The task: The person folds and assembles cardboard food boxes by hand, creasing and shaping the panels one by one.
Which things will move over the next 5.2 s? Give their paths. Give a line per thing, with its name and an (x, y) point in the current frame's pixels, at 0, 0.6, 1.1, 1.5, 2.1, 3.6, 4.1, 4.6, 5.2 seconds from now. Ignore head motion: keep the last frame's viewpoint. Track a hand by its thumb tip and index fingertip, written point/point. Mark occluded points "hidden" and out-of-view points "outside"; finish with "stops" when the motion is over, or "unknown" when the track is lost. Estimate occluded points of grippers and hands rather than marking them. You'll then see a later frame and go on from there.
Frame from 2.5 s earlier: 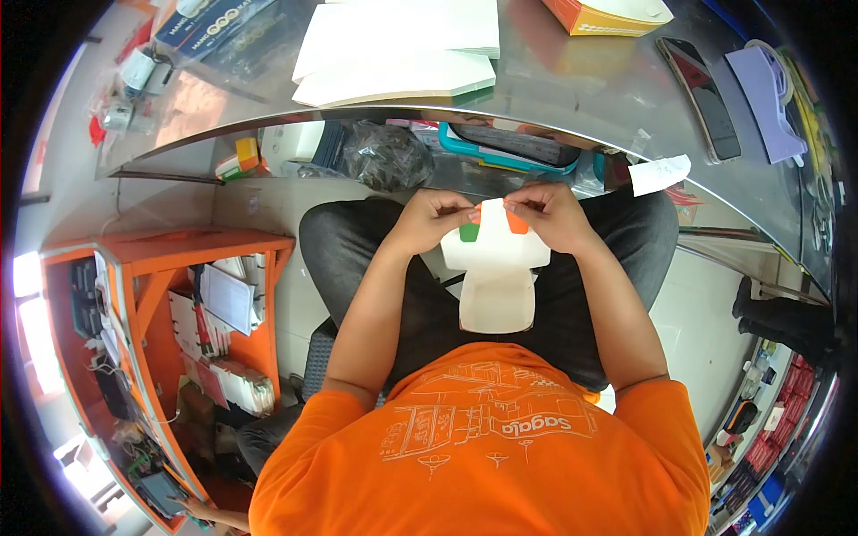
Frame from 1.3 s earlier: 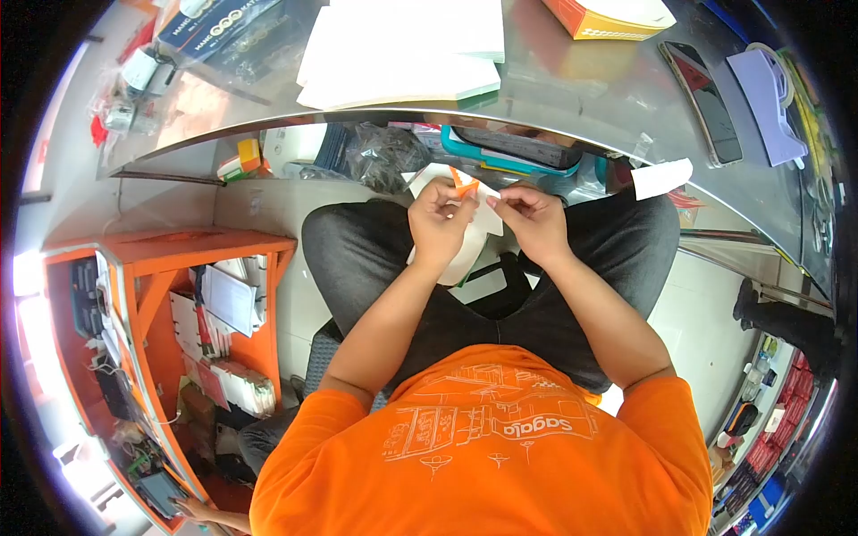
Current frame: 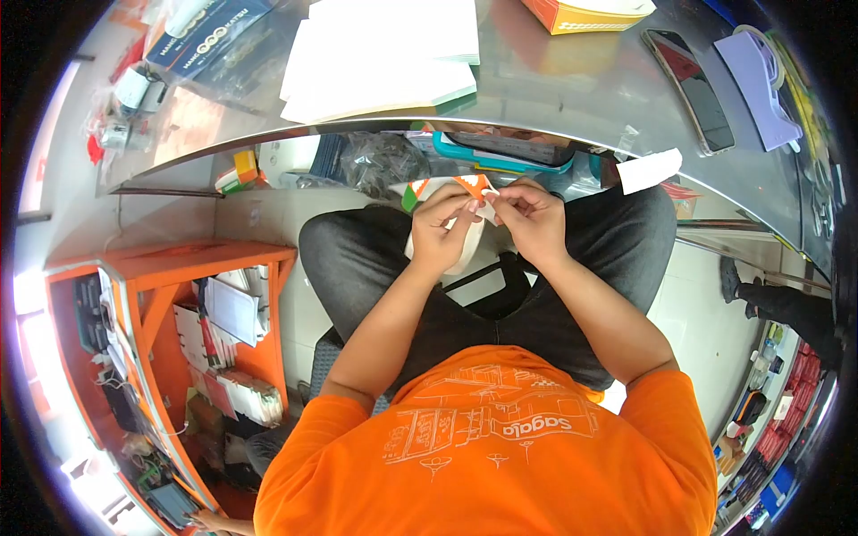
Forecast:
orange, green and white cardboard food box: (456, 214) (455, 219) (451, 217) (455, 215) (455, 211) (493, 197) (488, 194) (490, 190) (485, 186)
left hand: (479, 206)/(483, 196) (471, 210)/(473, 196) (465, 201)/(471, 198) (469, 204)/(472, 199) (467, 203)/(469, 198) (460, 213)/(458, 206) (458, 219)/(464, 210) (457, 225)/(467, 211) (457, 228)/(464, 215)
right hand: (491, 200)/(492, 197) (486, 209)/(487, 208) (485, 209)/(481, 204) (483, 208)/(483, 208) (484, 214)/(481, 207) (484, 227)/(480, 220) stops

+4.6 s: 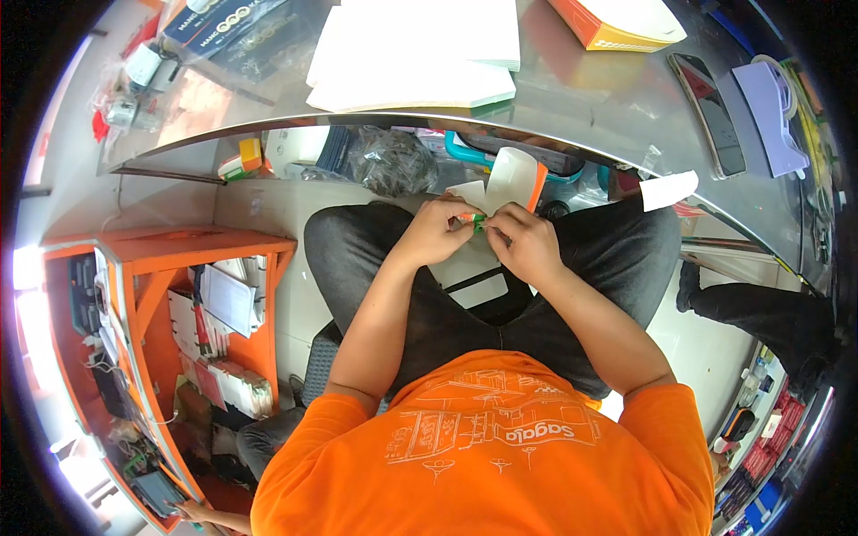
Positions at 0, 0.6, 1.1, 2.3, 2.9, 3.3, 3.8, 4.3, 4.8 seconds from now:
orange, green and white cardboard food box: (504, 196) (500, 191) (505, 191) (513, 247) (493, 258) (485, 257) (511, 316) hidden outside
left hand: (469, 228)/(479, 215) (468, 231)/(476, 218) (473, 231)/(480, 217) (477, 195)/(479, 199) (482, 202)/(474, 212) (469, 234)/(458, 237) (468, 231)/(444, 249) (604, 97)/(618, 27) (613, 114)/(609, 33)
right hand: (490, 230)/(494, 227) (491, 229)/(489, 224) (493, 232)/(490, 226) (514, 207)/(503, 200) (513, 192)/(507, 199) (526, 199)/(539, 191) (500, 425)/(478, 404) (685, 27)/outside (653, 43)/(620, 14)

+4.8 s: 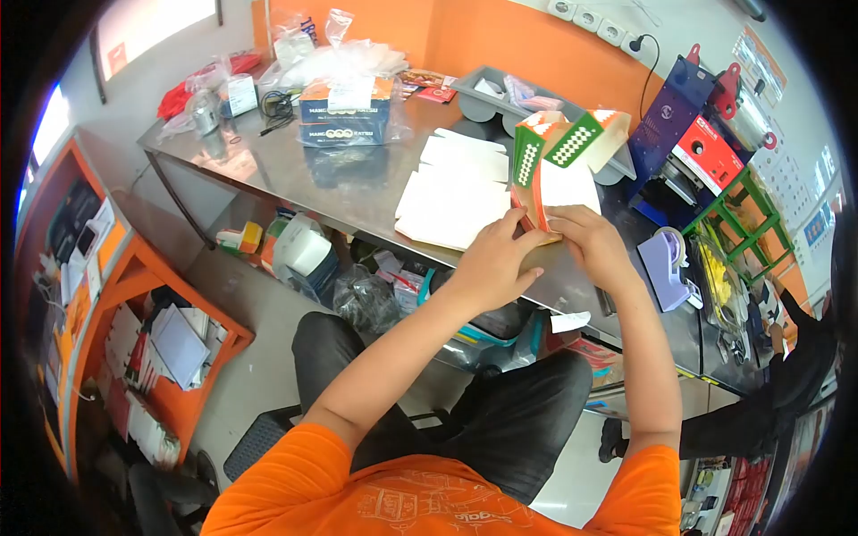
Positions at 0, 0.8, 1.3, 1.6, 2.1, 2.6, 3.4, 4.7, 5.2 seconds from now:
orange, green and white cardboard food box: (574, 172) (618, 187) (559, 200) (565, 201) (572, 226) stops
orange, green and white cardboard food box blank: (454, 190) (454, 190) (454, 190) (454, 190) (454, 190) (468, 191) (374, 274) (453, 339) (450, 326)
open orange, green and white cardboard food box: (532, 174) (548, 198) hidden hidden hidden hidden hidden hidden hidden
left hand: (539, 274)/(544, 235) (531, 168)/(528, 154) (539, 173)/(536, 160) (544, 218)/(544, 170) (447, 252)/(464, 204) (448, 240)/(462, 202) (347, 267)/(324, 239) (449, 341)/(449, 331) (447, 328)/(449, 318)
right hand: (568, 238)/(554, 224) (599, 250)/(590, 234) (564, 270)/(554, 255) (551, 260)/(556, 234) (520, 251)/(524, 233) (493, 253)/(494, 237) (476, 356)/(461, 341) (474, 332)/(471, 325) (454, 340)/(466, 315)

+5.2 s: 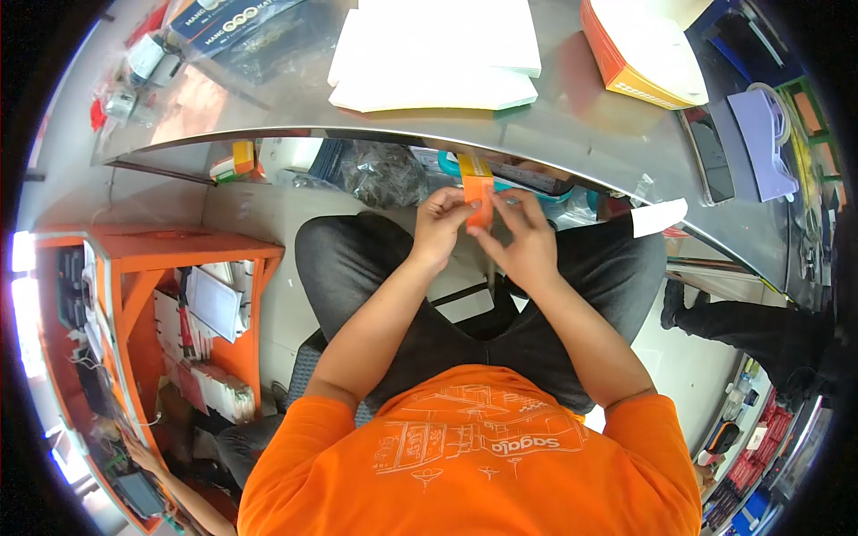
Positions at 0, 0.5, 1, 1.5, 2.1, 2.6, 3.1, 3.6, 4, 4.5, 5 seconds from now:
orange, green and white cardboard food box blank: (479, 204) (470, 228) (469, 193) (474, 198) (472, 193) (466, 194) (493, 207) (501, 225) (497, 217) (477, 206) (468, 226)
left hand: (475, 206)/(475, 192) (457, 190)/(472, 192) (459, 199)/(464, 195) (483, 217)/(491, 210) (481, 217)/(486, 208) (483, 223)/(485, 208) (463, 223)/(465, 213) (453, 229)/(454, 220) (443, 226)/(445, 213) (437, 196)/(433, 166) (456, 202)/(452, 201)
right hand: (485, 226)/(495, 190) (496, 230)/(494, 202) (489, 221)/(487, 210) (498, 215)/(504, 211) (494, 220)/(497, 211) (498, 223)/(498, 214) (539, 188)/(544, 183) (538, 192)/(532, 188) (538, 192)/(532, 185) (510, 220)/(512, 211) (486, 230)/(491, 219)

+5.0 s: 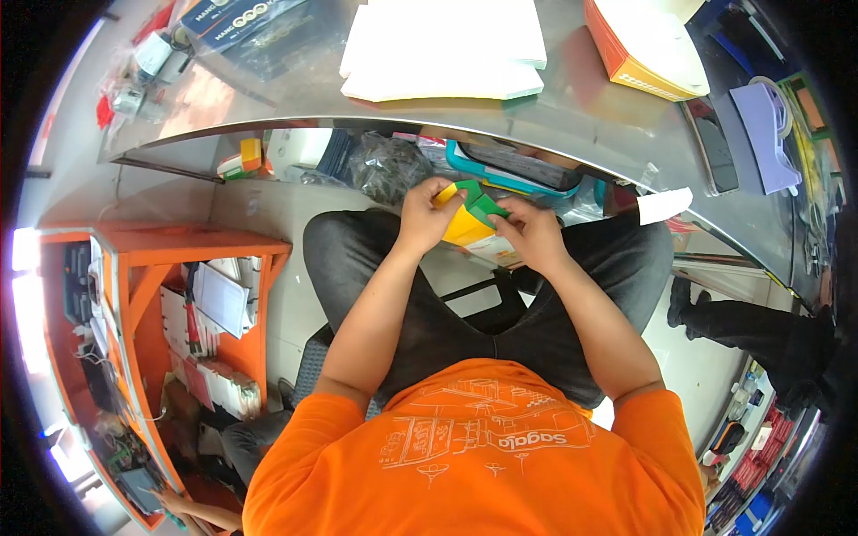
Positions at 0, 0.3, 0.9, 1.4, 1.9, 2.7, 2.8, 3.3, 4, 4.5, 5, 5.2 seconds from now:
orange, green and white cardboard food box blank: (476, 218) (470, 211) (474, 215) (476, 218) (474, 220) (472, 230) (475, 235) (482, 249) (477, 222) (490, 231) (504, 240) (504, 258)
left hand: (464, 195)/(460, 194) (476, 213)/(475, 206) (473, 217)/(481, 206) (473, 225)/(479, 212) (468, 223)/(476, 212) (470, 227)/(476, 206) (469, 232)/(470, 205) (472, 243)/(477, 218) (460, 215)/(466, 205) (483, 237)/(485, 227) (493, 263)/(496, 249) (502, 267)/(503, 253)
right hand: (494, 222)/(499, 212) (488, 226)/(491, 217) (497, 223)/(496, 217) (496, 229)/(495, 224) (492, 228)/(491, 221) (491, 231)/(493, 221) (490, 239)/(490, 229) (487, 251)/(488, 248) (511, 237)/(512, 225) (513, 236)/(513, 231) (512, 249)/(510, 246) (512, 246)/(511, 246)

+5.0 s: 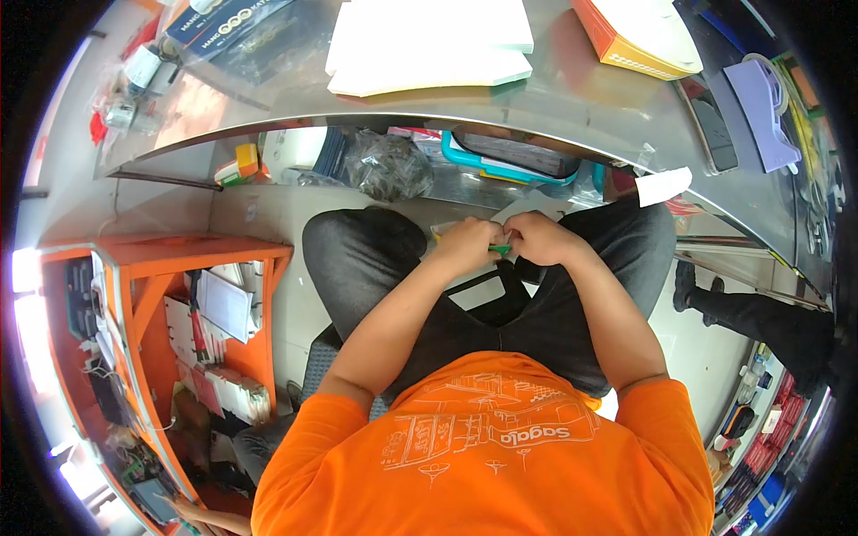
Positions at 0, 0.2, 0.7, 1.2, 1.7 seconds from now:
orange, green and white cardboard food box blank: (504, 230) (504, 249) (482, 221) (463, 185) (472, 189)
left hand: (493, 254)/(496, 240) (503, 257)/(503, 243) (489, 213)/(490, 204) (474, 193)/(475, 191) (464, 185)/(469, 177)
right hand: (513, 239)/(510, 236) (512, 236)/(512, 236) (497, 225)/(503, 204) (479, 230)/(494, 181) (492, 222)/(492, 196)

